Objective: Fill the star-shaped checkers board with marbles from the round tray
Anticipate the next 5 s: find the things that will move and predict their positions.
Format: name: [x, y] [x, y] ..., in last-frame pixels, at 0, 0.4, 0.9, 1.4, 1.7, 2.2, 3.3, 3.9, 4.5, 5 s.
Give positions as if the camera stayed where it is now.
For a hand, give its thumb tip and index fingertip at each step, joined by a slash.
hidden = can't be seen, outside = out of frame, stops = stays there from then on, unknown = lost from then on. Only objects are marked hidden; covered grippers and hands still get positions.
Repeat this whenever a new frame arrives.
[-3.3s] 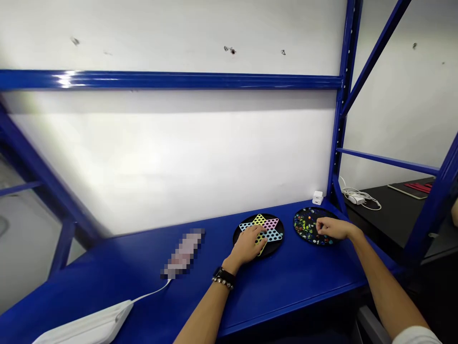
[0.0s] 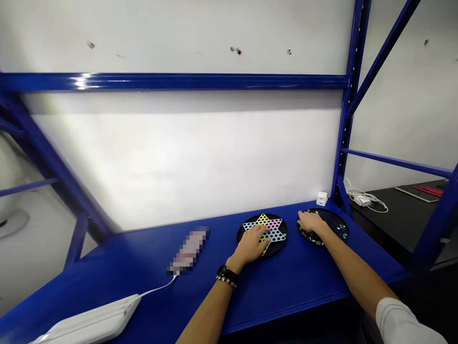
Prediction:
right hand: [299, 222]/[300, 219] [298, 213]/[301, 219] [299, 214]/[305, 220] [300, 214]/[306, 217] [315, 197]/[312, 199] [308, 198]/[305, 205] [297, 225]/[301, 226] [297, 234]/[305, 231] [296, 228]/[301, 228] unknown

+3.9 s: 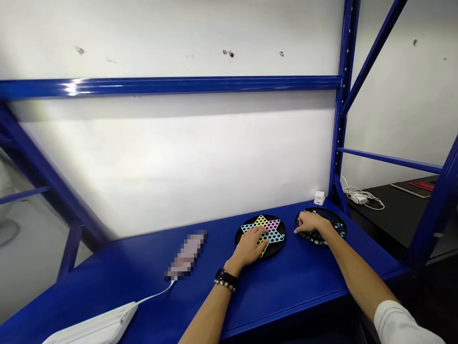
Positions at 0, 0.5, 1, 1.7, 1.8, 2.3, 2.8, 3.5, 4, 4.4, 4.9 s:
single dark blue marble: hidden hidden hidden hidden hidden hidden hidden hidden [304, 226] [280, 226] hidden

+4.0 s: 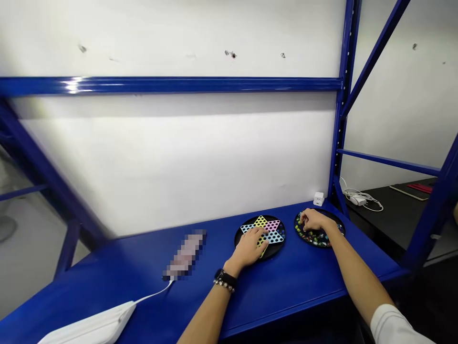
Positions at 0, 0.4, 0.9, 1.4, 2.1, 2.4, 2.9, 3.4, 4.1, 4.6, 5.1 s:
single dark blue marble: [303, 226] [280, 226] hidden hidden hidden hidden hidden hidden hidden hidden hidden
handful of light blue marbles: hidden hidden hidden hidden hidden [317, 199] hidden hidden [347, 223] hidden hidden
right hand: [305, 229]/[302, 224] [282, 227]/[282, 227] [303, 208]/[300, 207] [302, 216]/[298, 214] [300, 216]/[298, 216] [315, 192]/[315, 195] [336, 216]/[343, 221] [333, 224]/[335, 225] [341, 211]/[350, 222] [327, 227]/[334, 235] [327, 239]/[328, 238]

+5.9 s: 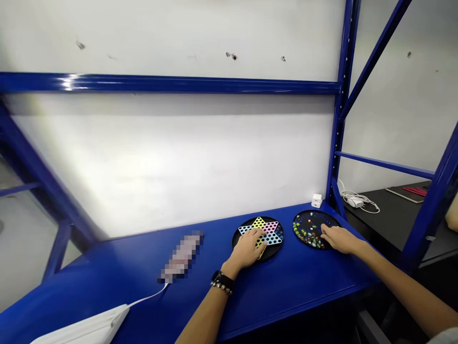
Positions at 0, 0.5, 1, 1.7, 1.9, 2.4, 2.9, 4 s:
left hand: [266, 242]/[268, 235] [259, 233]/[262, 229] [257, 227]/[262, 229] [261, 229]/[266, 230] [261, 229]/[266, 229] [264, 231]/[267, 233] stops
right hand: [323, 234]/[325, 236] [262, 253]/[263, 246] [255, 249]/[257, 246] [261, 280]/[258, 251] [273, 273]/[268, 244] [316, 232]/[313, 232] [320, 214]/[317, 213] [331, 214]/[332, 219]

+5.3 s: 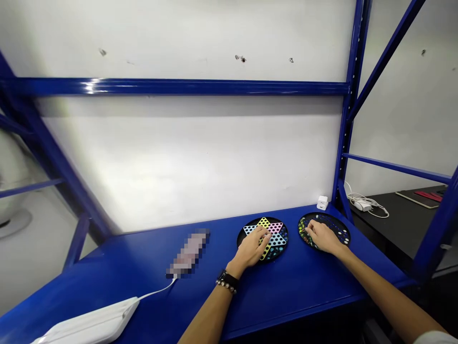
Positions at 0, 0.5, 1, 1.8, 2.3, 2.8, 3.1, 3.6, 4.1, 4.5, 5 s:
right hand: [306, 229]/[310, 234] [302, 238]/[302, 235] [303, 238]/[302, 234] [307, 221]/[311, 229] [311, 212]/[313, 220] unknown

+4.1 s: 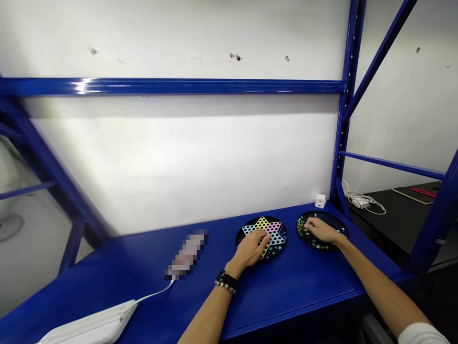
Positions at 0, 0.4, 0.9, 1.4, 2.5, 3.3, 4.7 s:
left hand: [271, 234]/[271, 242] [271, 234]/[271, 242] [271, 234]/[271, 241] [270, 243]/[268, 232] [270, 246]/[269, 239] stops
right hand: [306, 224]/[310, 229] [305, 216]/[309, 223] [301, 225]/[304, 229] [296, 218]/[296, 223] [265, 219]/[267, 220] [263, 218]/[266, 221] [309, 227]/[313, 230]

